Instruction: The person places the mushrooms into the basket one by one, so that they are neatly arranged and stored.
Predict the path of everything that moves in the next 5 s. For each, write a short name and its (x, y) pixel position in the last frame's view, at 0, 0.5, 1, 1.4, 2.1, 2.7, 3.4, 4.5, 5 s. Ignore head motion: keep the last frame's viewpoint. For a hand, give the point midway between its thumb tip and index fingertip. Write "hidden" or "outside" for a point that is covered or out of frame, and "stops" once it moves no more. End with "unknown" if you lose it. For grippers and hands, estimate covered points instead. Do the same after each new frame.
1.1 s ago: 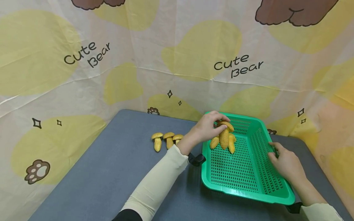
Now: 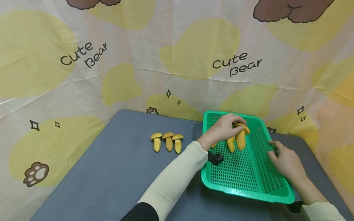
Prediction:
yellow mushroom: (241, 137) (247, 142) (248, 146) (248, 150) (243, 143) stops
left hand: (243, 127) (250, 131) (250, 137) (249, 141) (244, 134) (243, 133) (245, 134) (249, 133) (252, 129)

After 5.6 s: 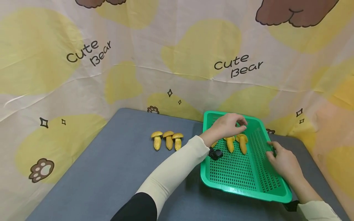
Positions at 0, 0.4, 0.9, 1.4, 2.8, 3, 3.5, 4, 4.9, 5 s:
left hand: (246, 127) (238, 126) (225, 125) (211, 124) (184, 132) (183, 133) stops

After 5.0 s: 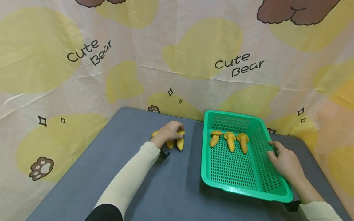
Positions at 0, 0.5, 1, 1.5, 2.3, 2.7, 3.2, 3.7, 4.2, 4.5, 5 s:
yellow mushroom: (180, 141) (183, 139) (186, 135) (192, 131) (211, 137) (217, 145) (219, 153) (219, 158) (218, 161) stops
left hand: (182, 134) (183, 133) (187, 128) (192, 124) (212, 130) (220, 137) (222, 147) (222, 153) (223, 156) (221, 157) (220, 157)

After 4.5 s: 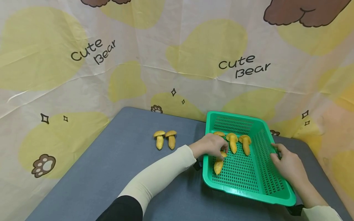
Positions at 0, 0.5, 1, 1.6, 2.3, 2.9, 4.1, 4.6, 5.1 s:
left hand: (223, 158) (222, 159) (221, 159) (220, 159) (224, 156) (228, 147) (195, 131) (182, 131) (177, 133)

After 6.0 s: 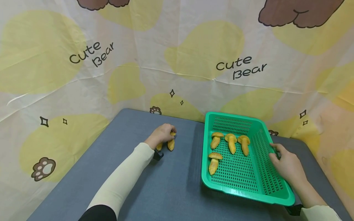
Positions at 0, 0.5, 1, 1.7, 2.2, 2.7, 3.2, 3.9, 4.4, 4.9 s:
yellow mushroom: (171, 142) (171, 142) (171, 140) (178, 135) (183, 133) (194, 132) (210, 130) (234, 139) (240, 147) (242, 152)
left hand: (174, 135) (174, 135) (173, 133) (178, 128) (183, 126) (193, 125) (211, 123) (236, 131) (242, 139) (244, 145)

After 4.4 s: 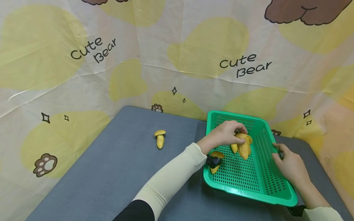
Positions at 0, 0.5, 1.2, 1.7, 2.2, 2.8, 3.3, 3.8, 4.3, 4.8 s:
yellow mushroom: (243, 146) (244, 152) (242, 159) (235, 164) (232, 166) stops
left hand: (245, 139) (246, 144) (245, 153) (240, 159) (237, 161) (237, 162) (237, 163) (239, 161) (244, 153) (243, 144)

